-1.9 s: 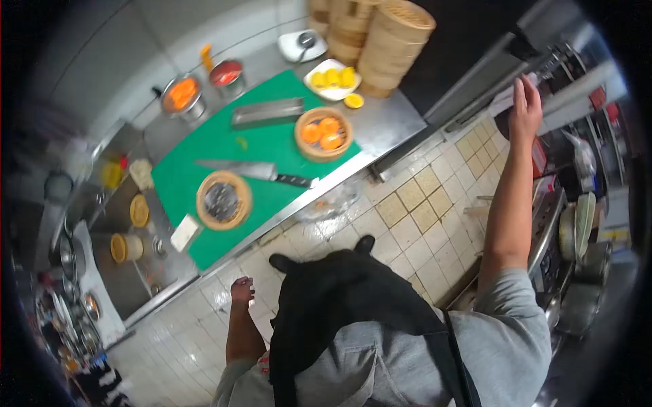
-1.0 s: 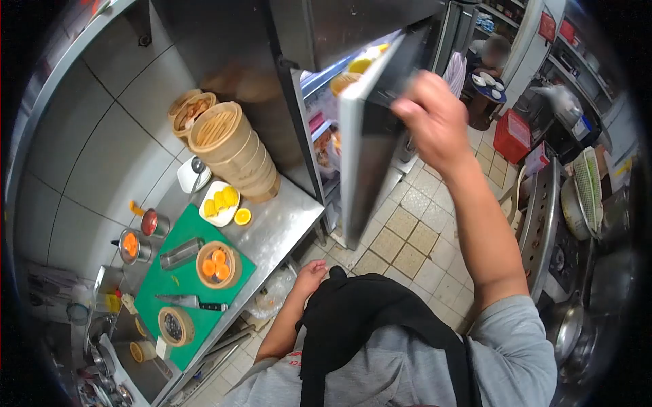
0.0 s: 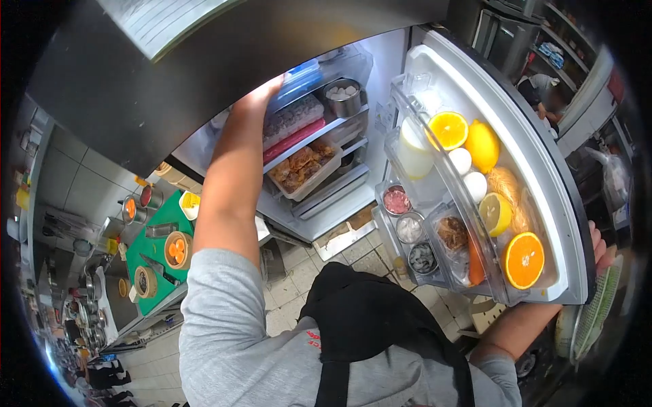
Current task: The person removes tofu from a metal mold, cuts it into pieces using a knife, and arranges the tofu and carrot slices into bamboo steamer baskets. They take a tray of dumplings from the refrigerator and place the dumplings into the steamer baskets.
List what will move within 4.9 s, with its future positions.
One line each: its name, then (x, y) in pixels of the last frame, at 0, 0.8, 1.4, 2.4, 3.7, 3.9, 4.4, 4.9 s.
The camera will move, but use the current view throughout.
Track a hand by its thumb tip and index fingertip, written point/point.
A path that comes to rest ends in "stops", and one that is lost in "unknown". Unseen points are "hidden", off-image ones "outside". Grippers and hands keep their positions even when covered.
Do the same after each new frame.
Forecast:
refrigerator door: (489, 183) (486, 183) (487, 182) (487, 184) (423, 246) (325, 262) (250, 213) (250, 213)
white dumpling: hidden hidden hidden hidden (231, 291) (197, 315) (177, 296) (171, 254)
white dumpling: hidden hidden hidden hidden (247, 299) (215, 322) (193, 308) (185, 309)
white dumpling: hidden hidden hidden hidden (238, 317) (206, 337) (184, 319) (180, 323)
right hand: (579, 231)/(587, 228) (571, 220)/(585, 215) (568, 217)/(586, 211) (572, 224)/(586, 218) (513, 406)/(518, 377) outside (172, 300)/(171, 290) (168, 252)/(166, 245)

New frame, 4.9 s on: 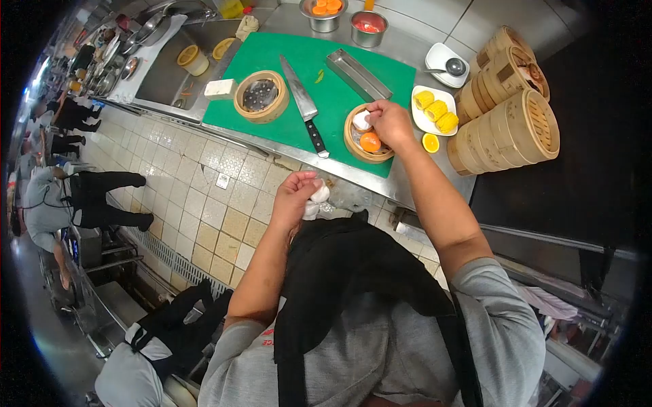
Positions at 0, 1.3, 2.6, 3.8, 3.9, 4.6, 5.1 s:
refrigerator door: (530, 259) (530, 259) (530, 259) (530, 259) (530, 259) (545, 316) (527, 341)
white dumpling: (319, 192) (366, 139) stops
white dumpling: (310, 210) (311, 182) (395, 132) (385, 129) stops
left hand: (318, 182)/(315, 174) (317, 149)/(321, 152) (363, 150)/(357, 131) (335, 208)/(339, 194) (349, 218)/(354, 203) (437, 276)/(438, 265) (520, 234)/(516, 226)
right hand: (368, 120)/(370, 109) (377, 148)/(375, 140) (398, 131)/(397, 124) (587, 280)/(586, 284) (589, 275)/(586, 283) (554, 375)/(545, 367) outside

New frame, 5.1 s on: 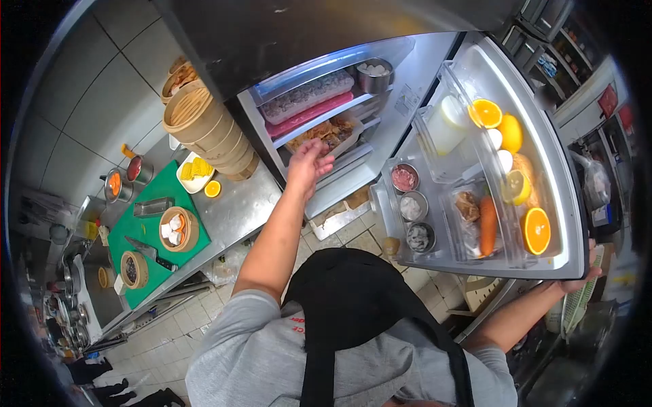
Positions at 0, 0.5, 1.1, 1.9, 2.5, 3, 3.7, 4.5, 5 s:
refrigerator door: (489, 178) (499, 160) (496, 164) (495, 163) (497, 159) (492, 162) (488, 190) (255, 315) (255, 315)
clear plastic tray of pork dumplings: (308, 97) (308, 97) (304, 97) (318, 108) (331, 114) (358, 150) (293, 321) (211, 371) (182, 377)
clump of pork dumplings: hidden hidden hidden hidden hidden (317, 152) (264, 318) (208, 386) (185, 389)
left hand: (318, 147)/(319, 144) (313, 143)/(319, 151) (271, 115)/(272, 114) (291, 137)/(295, 141) (321, 155)/(319, 145) (343, 210)/(331, 188) (302, 362)/(290, 339) (253, 405)/(238, 391) outside/(212, 395)
right hand: (598, 266)/(587, 247) (596, 225)/(590, 211) (595, 210)/(591, 195) (595, 210)/(592, 195) (594, 206)/(590, 192) (590, 199)/(586, 186) (588, 232)/(587, 215) (212, 296)/(208, 287) (140, 296)/(130, 286)

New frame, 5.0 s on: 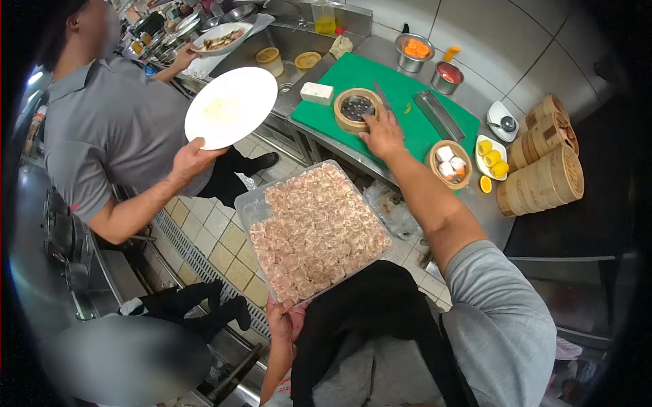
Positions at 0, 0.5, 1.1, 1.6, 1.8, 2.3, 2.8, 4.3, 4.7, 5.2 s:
clear plastic tray of pork dumplings: (313, 232) (307, 191) (334, 170) (356, 167) (361, 166) (361, 170) (346, 171) (354, 170) stops
bamboo steamer basket with perforated metal liner: (358, 110) (382, 92) (369, 97) stops
chef's knife with black handle: (384, 101) (384, 101) (409, 93) (496, 76) (498, 74) (470, 56) (454, 59) stops
clump of pork dumplings: (270, 232) (261, 190) (292, 165) (318, 157) (323, 159) (323, 167) (309, 165) hidden hidden hidden
left hand: (287, 301)/(284, 271) (276, 267)/(275, 236) (301, 235)/(301, 209) (320, 227)/(320, 204) (327, 226)/(327, 202) (320, 211)/(323, 205) (300, 214)/(311, 209) (346, 131)/(334, 135) (351, 138)/(327, 132) (350, 133)/(335, 126)
right hand: (362, 136)/(366, 119) (387, 120)/(399, 101) (420, 146)/(428, 130) (514, 96)/(510, 96) (506, 76)/(509, 82) (481, 34)/(484, 36) (375, 173)/(381, 145) (367, 198)/(382, 163) unknown

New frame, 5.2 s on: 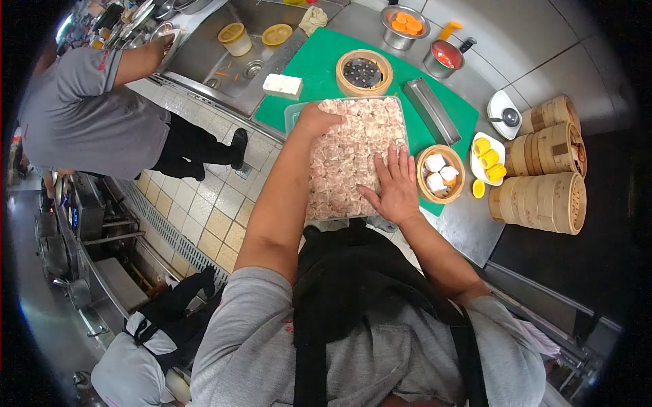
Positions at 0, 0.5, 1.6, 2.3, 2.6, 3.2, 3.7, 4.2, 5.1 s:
clear plastic tray of pork dumplings: (349, 158) (350, 157) (348, 168) (361, 155) (364, 149) (361, 148) (363, 145) (361, 141) (361, 133)
clump of pork dumplings: hidden hidden (316, 184) (350, 193) (360, 187) (372, 188) (379, 185) (344, 179) (341, 171)
left hand: (345, 119)/(329, 109) (340, 115)/(323, 106) (291, 174)/(286, 166) (304, 188)/(328, 199) (306, 169)/(327, 181) (312, 176)/(316, 183) (300, 118)/(301, 117) (311, 116)/(310, 113) (315, 109)/(317, 106)
right hand: (363, 188)/(380, 155) (364, 187)/(381, 153) (381, 204)/(408, 179) (392, 158)/(420, 144) (395, 135)/(419, 120) (399, 187)/(420, 188) (405, 180)/(420, 182) (401, 170)/(417, 171) (352, 159)/(350, 157)

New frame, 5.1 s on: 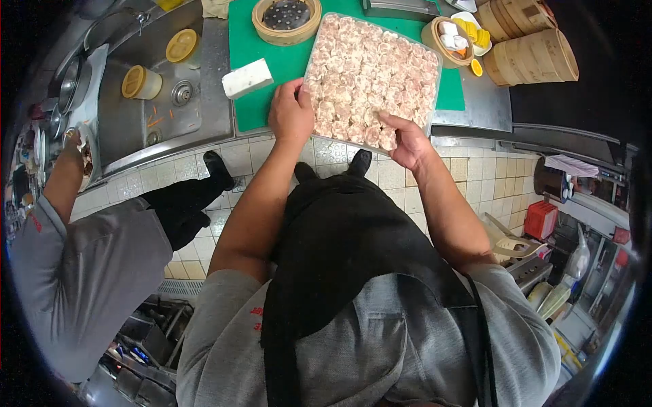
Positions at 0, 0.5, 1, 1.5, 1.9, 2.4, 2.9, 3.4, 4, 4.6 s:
clump of pork dumplings: (377, 130) (378, 134) (377, 135) (380, 135) (376, 135) (377, 132) (379, 134) (382, 139) (419, 129) (464, 103)
left hand: (305, 87)/(300, 83) (305, 86)/(301, 83) (338, 103)/(301, 78) (342, 106)/(302, 77) (341, 105)/(302, 77) (341, 105)/(301, 75) (340, 105)/(303, 77) (339, 104)/(301, 77) (309, 79)/(293, 71) (359, 149)/(354, 141)
right hand: (382, 114)/(373, 112) (384, 119)/(371, 113) (380, 121)/(363, 113) (383, 119)/(364, 113) (381, 117)/(364, 107) (385, 112)/(366, 104) (377, 115)/(364, 109) (379, 123)/(368, 117) (421, 123)/(423, 112) (477, 102)/(476, 95)

